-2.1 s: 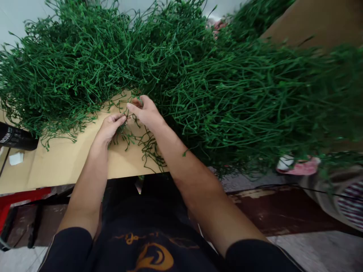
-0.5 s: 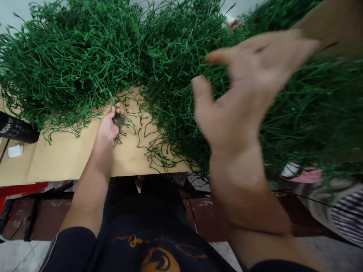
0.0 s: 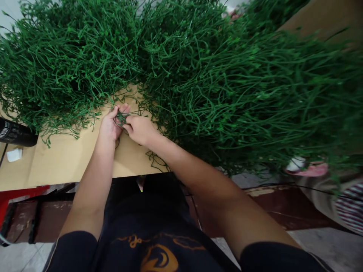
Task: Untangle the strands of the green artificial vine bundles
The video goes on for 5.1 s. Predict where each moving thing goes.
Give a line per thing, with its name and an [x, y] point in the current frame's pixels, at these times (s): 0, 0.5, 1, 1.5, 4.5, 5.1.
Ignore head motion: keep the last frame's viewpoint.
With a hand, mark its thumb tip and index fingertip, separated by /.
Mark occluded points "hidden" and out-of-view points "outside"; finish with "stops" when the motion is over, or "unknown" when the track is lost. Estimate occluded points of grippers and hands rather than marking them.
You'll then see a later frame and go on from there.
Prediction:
left hand: [118, 107]/[119, 107] [112, 108]/[111, 108] [122, 111]/[123, 109] [120, 104]/[123, 109] [114, 107]/[117, 110] [115, 106]/[119, 108]
right hand: [125, 126]/[127, 127] [133, 151]/[133, 156] [129, 127]/[133, 121] [124, 127]/[124, 127] [161, 126]/[156, 130] [129, 123]/[129, 123]

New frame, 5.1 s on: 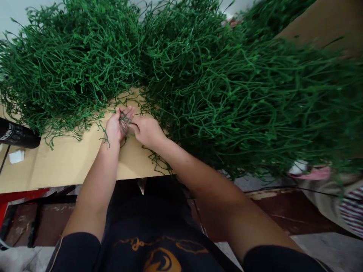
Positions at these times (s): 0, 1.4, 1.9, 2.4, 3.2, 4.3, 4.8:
small tangle of green vine strands: [125, 121] [110, 129] [82, 187] hidden hidden hidden hidden
small tangle of green vine strands: hidden hidden hidden hidden [80, 116] [121, 122] [128, 122]
left hand: [118, 108]/[122, 110] [112, 108]/[117, 121] [90, 197]/[91, 205] [80, 197]/[77, 203] [75, 110]/[78, 111] [118, 117]/[119, 118] [123, 116]/[126, 117]

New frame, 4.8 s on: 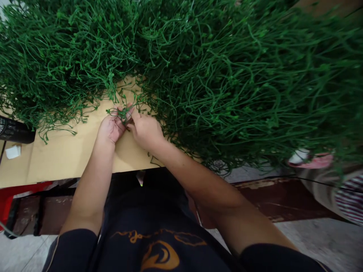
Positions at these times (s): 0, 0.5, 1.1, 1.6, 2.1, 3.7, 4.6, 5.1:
small tangle of green vine strands: [123, 115] [124, 120] [122, 112] [121, 113] [116, 118] [118, 120] [118, 113] [118, 116]
left hand: [118, 109]/[120, 110] [117, 111]/[119, 112] [117, 108]/[122, 105] [119, 108]/[121, 106] [119, 111]/[121, 106] [117, 106]/[119, 107] [116, 104]/[119, 106] [115, 105]/[114, 105]
right hand: [130, 125]/[132, 120] [130, 143]/[124, 145] [137, 114]/[141, 106] [124, 112]/[124, 116] [112, 124]/[112, 125] [123, 113]/[121, 119] [126, 115]/[123, 115] [122, 126]/[119, 129]

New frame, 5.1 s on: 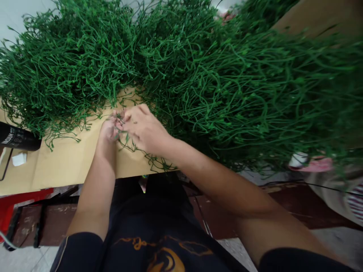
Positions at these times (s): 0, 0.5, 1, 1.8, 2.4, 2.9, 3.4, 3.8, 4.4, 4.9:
small tangle of green vine strands: [120, 125] [119, 123] [123, 124] [129, 116] [123, 120] [125, 124] [121, 121] [124, 119] [125, 118] [122, 121]
left hand: [117, 114]/[117, 114] [120, 115]/[122, 112] [121, 113]/[121, 119] [134, 125]/[136, 125] [125, 115]/[125, 117] [129, 124]/[127, 125] [126, 118]/[124, 118] [128, 118]/[128, 115] [128, 117]/[127, 117] [124, 113]/[122, 115]
right hand: [124, 134]/[122, 137] [123, 120]/[118, 122] [151, 109]/[154, 108] [131, 111]/[134, 119] [126, 119]/[124, 122] [128, 121]/[123, 122] [121, 125]/[117, 125] [125, 137]/[122, 144] [127, 142]/[126, 151] [131, 131]/[129, 137]

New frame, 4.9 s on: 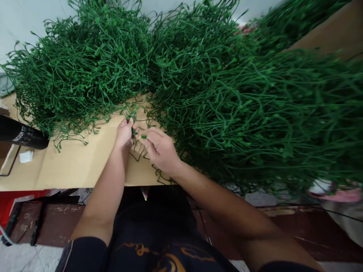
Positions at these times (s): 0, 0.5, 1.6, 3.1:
right hand: [143, 140]/[139, 145] [149, 138]/[153, 149] [150, 132]/[151, 130] [178, 116]/[182, 103]

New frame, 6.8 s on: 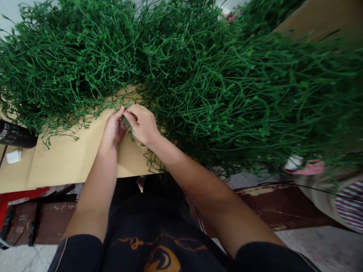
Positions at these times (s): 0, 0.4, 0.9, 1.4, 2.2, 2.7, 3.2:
small tangle of green vine strands: [125, 122] [123, 121] [118, 122] [124, 120] [127, 120] [121, 124] [115, 124]
left hand: [123, 107]/[126, 108] [120, 106]/[122, 110] [115, 107]/[116, 111] [122, 108]/[127, 108] [121, 105]/[132, 102] [114, 110]/[116, 111] [108, 111]/[108, 113]
right hand: [124, 113]/[125, 120] [131, 114]/[132, 123] [142, 121]/[139, 132] [223, 72]/[228, 38] [125, 114]/[131, 121] [137, 118]/[130, 131] [132, 139]/[129, 142]

